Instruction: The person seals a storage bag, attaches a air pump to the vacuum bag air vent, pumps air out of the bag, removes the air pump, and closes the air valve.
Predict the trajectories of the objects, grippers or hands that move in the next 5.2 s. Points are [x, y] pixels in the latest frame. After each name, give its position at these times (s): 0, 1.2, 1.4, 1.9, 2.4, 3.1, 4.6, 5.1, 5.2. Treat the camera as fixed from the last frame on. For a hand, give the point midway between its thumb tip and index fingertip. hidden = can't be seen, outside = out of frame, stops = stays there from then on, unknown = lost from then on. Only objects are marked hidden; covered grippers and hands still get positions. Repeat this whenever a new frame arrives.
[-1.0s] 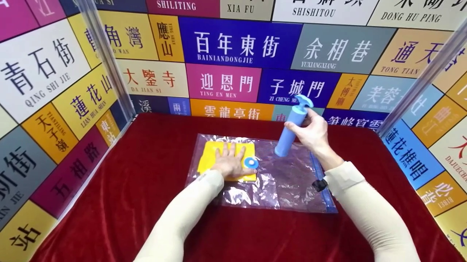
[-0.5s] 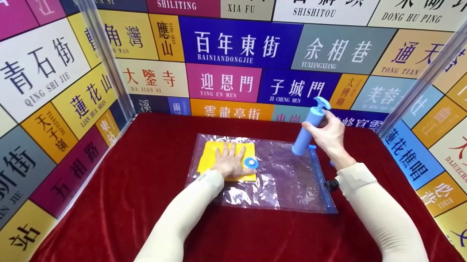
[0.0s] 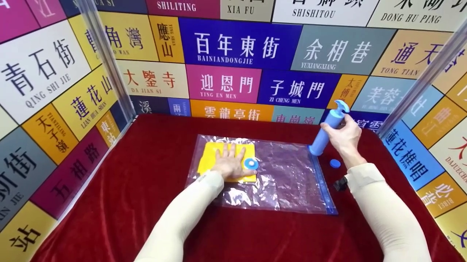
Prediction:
blue hand air pump: [328, 129] [337, 132] stops
small blue valve cap: [335, 164] [335, 164] [335, 164] [335, 164] [335, 164] [334, 162] [322, 160] [306, 155] [302, 155]
right hand: [333, 118] [340, 123] [338, 126] [337, 134] [335, 150] [336, 159] [324, 158] [308, 153] [305, 152]

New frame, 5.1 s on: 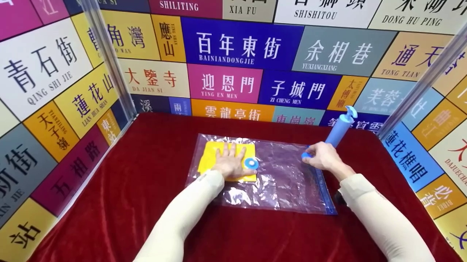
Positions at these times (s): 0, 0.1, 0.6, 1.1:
small blue valve cap: [306, 156] [303, 155] [291, 156] [279, 158]
right hand: [308, 153] [305, 153] [293, 153] [280, 155]

